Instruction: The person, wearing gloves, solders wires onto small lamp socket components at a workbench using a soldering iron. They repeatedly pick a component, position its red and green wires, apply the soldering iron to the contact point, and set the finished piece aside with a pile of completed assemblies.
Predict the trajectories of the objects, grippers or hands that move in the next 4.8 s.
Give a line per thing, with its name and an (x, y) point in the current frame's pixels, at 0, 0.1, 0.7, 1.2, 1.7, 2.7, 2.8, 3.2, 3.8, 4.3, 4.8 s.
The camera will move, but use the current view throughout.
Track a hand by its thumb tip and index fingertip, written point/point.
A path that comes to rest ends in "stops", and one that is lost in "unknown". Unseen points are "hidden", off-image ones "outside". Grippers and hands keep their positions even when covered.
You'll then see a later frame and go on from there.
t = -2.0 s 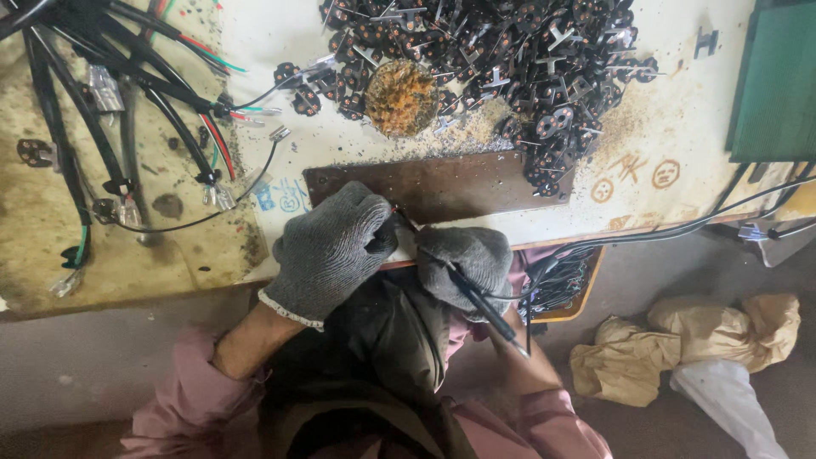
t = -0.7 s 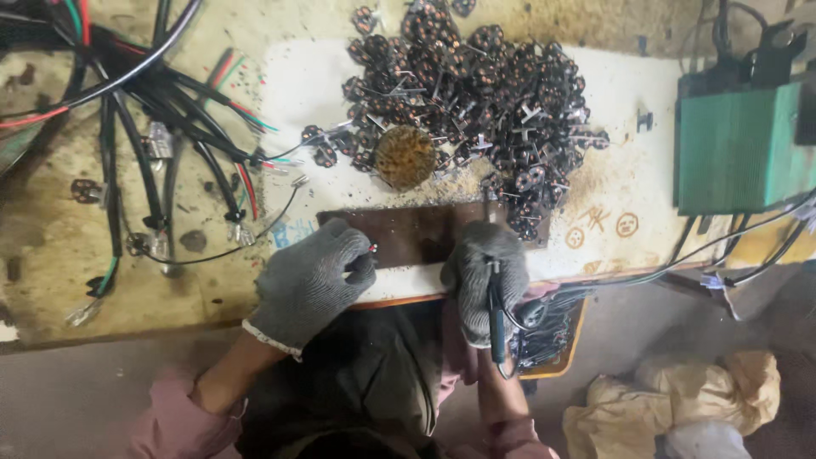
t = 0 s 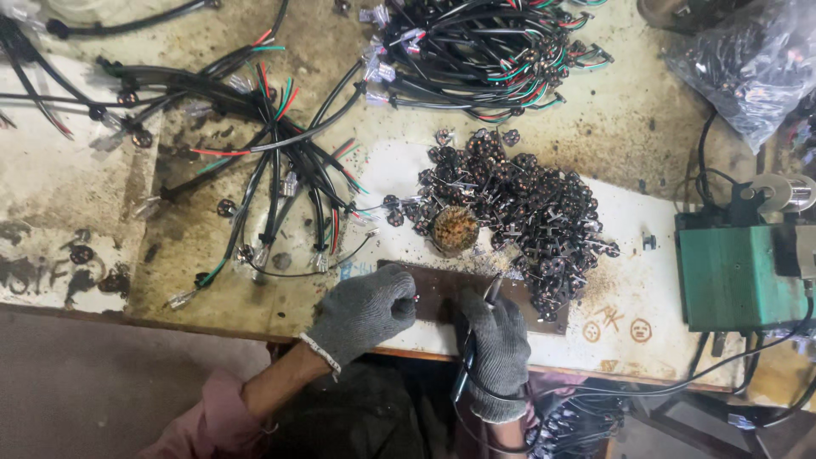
soldering iron: (472, 339) (476, 340) (493, 338) (499, 355) (460, 360) (541, 399) (496, 380) (472, 345) (485, 342) (496, 340) (454, 366)
black cable with red and green wires: (403, 306) (402, 306) (398, 310) (400, 312) (400, 313) (401, 311) (414, 319) (418, 326) (448, 147) hidden hidden
black cable with red and green wires: (275, 172) (275, 172) (275, 172) (275, 172) (275, 172) (275, 172) (275, 172) (275, 172) (275, 172) (256, 165) (268, 236)
small round black lamp socket: hidden hidden (429, 322) (429, 322) (426, 325) (448, 291) stops
left hand: (407, 305)/(404, 296) (407, 303)/(402, 296) (406, 317)/(399, 307) (406, 314)/(402, 306) (407, 313)/(404, 305) (410, 307)/(406, 300) (416, 317)/(412, 312) (425, 326)/(424, 313) (519, 312)/(526, 260) (278, 206)/(270, 197) (261, 246)/(294, 237)
right hand: (462, 317)/(471, 296) (469, 310)/(468, 289) (451, 309)/(484, 286) (477, 332)/(494, 312) (441, 343)/(439, 327) (490, 325)/(500, 309) (479, 331)/(483, 321) (457, 319)/(466, 309) (481, 304)/(504, 286) (475, 306)/(492, 296) (416, 354)/(438, 321)

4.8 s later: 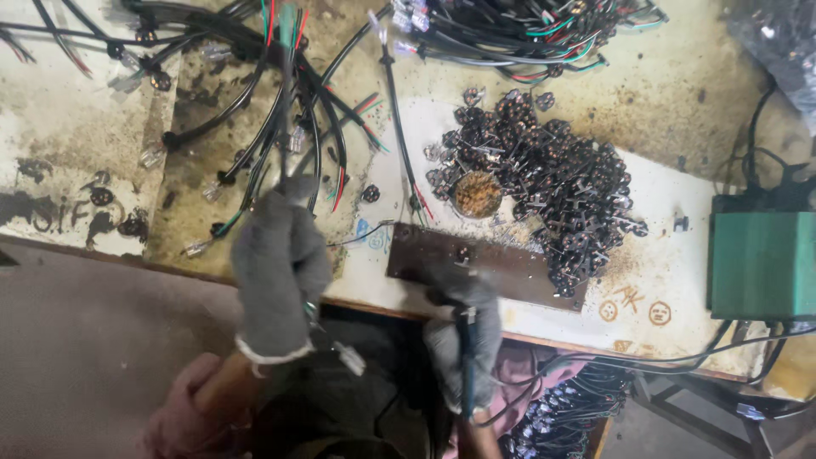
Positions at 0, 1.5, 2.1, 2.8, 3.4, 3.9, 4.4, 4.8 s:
soldering iron: (467, 334) (499, 376) (562, 399) (494, 363) (494, 368) (479, 368) (479, 381) (494, 328)
black cable with red and green wires: (286, 185) (434, 355) (405, 316) (415, 308) (415, 313) (415, 315) (396, 330) (404, 261)
left hand: (278, 197)/(311, 191) (434, 279)/(452, 297) (421, 323)/(418, 318) (428, 313)/(430, 301) (422, 321)/(430, 296) (431, 323)/(430, 310) (424, 338)/(426, 325) (418, 261)/(408, 256)
right hand: (429, 319)/(453, 288) (457, 321)/(465, 301) (539, 350)/(547, 347) (443, 323)/(485, 302) (443, 332)/(485, 310) (441, 332)/(466, 318) (449, 353)/(455, 323) (473, 292)/(499, 273)

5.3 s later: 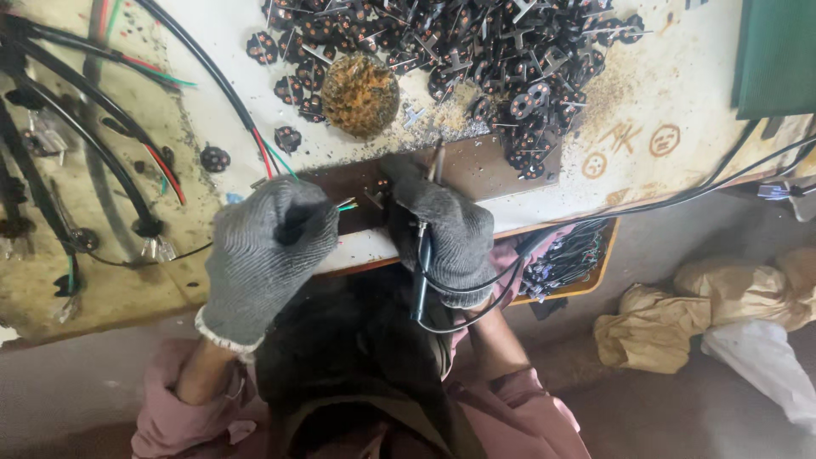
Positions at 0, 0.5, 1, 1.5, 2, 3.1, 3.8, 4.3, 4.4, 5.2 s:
soldering iron: (425, 240) (456, 275) (460, 267) (451, 272) (460, 258) (453, 259) (552, 278) (476, 229) (493, 233) (423, 230)
black cable with red and green wires: (303, 223) (339, 226) (345, 226) (366, 228) (365, 223) (369, 215) (372, 208) (371, 196) (371, 198) (345, 244)
left hand: (336, 212)/(317, 206) (362, 209)/(355, 196) (365, 213)/(358, 197) (375, 208)/(362, 201) (375, 201)/(364, 195) (373, 204)/(362, 199) (380, 209)/(366, 208) (381, 195)/(365, 192) (379, 195)/(364, 193) (390, 224)/(376, 209)
right hand: (393, 205)/(396, 181) (424, 240)/(422, 218) (423, 238)/(424, 216) (415, 245)/(414, 221) (423, 233)/(426, 207) (411, 244)/(413, 216) (524, 231)/(519, 216) (471, 167)/(466, 160) (476, 173)/(470, 165) (404, 202)/(416, 178)

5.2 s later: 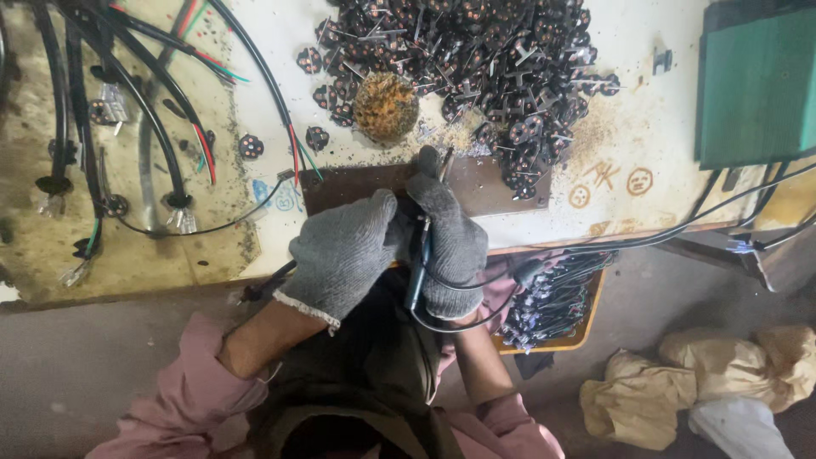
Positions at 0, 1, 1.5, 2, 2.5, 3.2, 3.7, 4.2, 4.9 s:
soldering iron: (425, 240) (448, 250) (447, 242) (449, 255) (458, 252) (468, 246) (436, 244) (438, 247) (433, 257)
black cable with red and green wires: (351, 249) (340, 232) (351, 231) (340, 235) (351, 236) (329, 108) (354, 237) (360, 218) (362, 228)
small round black lamp socket: hidden (364, 188) (378, 184) (369, 184) (389, 196) (336, 39) hidden hidden (397, 215)
left hand: (394, 235)/(383, 219) (362, 228)/(358, 220) (368, 230)/(365, 214) (363, 230)/(361, 219) (381, 235)/(379, 228) (346, 91)/(340, 84) (375, 239)/(369, 229) (376, 210)/(372, 199) (380, 224)/(378, 211)
right hand: (410, 213)/(423, 191) (392, 230)/(426, 205) (387, 229)/(395, 202) (394, 240)/(414, 201) (398, 238)/(413, 217) (421, 220)/(452, 203) (397, 226)/(414, 192) (394, 212)/(406, 194) (386, 233)/(411, 201)

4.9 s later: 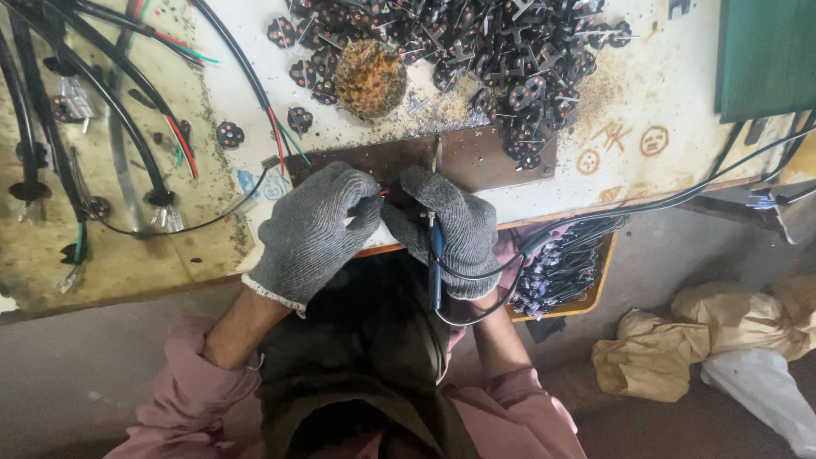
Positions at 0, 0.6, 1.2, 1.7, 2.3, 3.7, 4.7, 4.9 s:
soldering iron: (433, 236) (464, 265) (446, 283) (447, 273) (461, 267) (489, 189) (474, 209) (465, 211)
black cable with red and green wires: (357, 210) (362, 212) (366, 220) (369, 216) (369, 216) (342, 215) (347, 196) (348, 194)
small round black lamp socket: (393, 194) (387, 195) (387, 195) (387, 195) (387, 195) (362, 195) hidden hidden
left hand: (376, 205)/(372, 191) (375, 207)/(371, 192) (377, 209)/(374, 199) (379, 209)/(375, 194) (377, 207)/(374, 196) (357, 214)/(350, 204) (359, 197)/(344, 190) (360, 198)/(340, 191)
right hand: (383, 213)/(406, 178) (420, 236)/(421, 221) (417, 251)/(414, 243) (416, 238)/(415, 234) (416, 255)/(419, 225) (455, 133)/(487, 113) (452, 168)/(466, 130) (433, 176)/(447, 143)

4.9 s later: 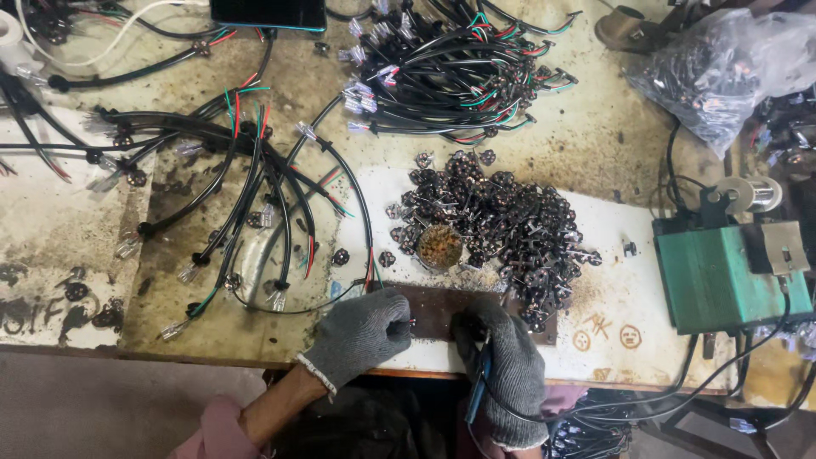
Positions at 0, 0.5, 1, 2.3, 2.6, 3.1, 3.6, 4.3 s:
soldering iron: (486, 362) (441, 377) (490, 386) (494, 369) (496, 364) (493, 363) (530, 392) (532, 406)
black cable with red and green wires: (398, 329) (396, 333) (417, 348) hidden hidden hidden hidden hidden
black cable with red and green wires: (357, 191) (357, 191) (357, 191) (357, 191) (357, 191) (352, 197) (431, 352) (428, 378)
left hand: (405, 334)/(393, 325) (402, 331)/(395, 325) (423, 348)/(418, 341) (367, 227)/(334, 179) (360, 227)/(342, 192) (319, 152)/(325, 146) (381, 371)/(390, 339) (390, 418)/(389, 378)
right hand: (465, 329)/(478, 308) (463, 343)/(457, 321) (470, 347)/(471, 340) (476, 325)/(480, 319) (478, 317)/(483, 304) (477, 317)/(482, 299) (516, 349)/(513, 332) (488, 363)/(496, 354)

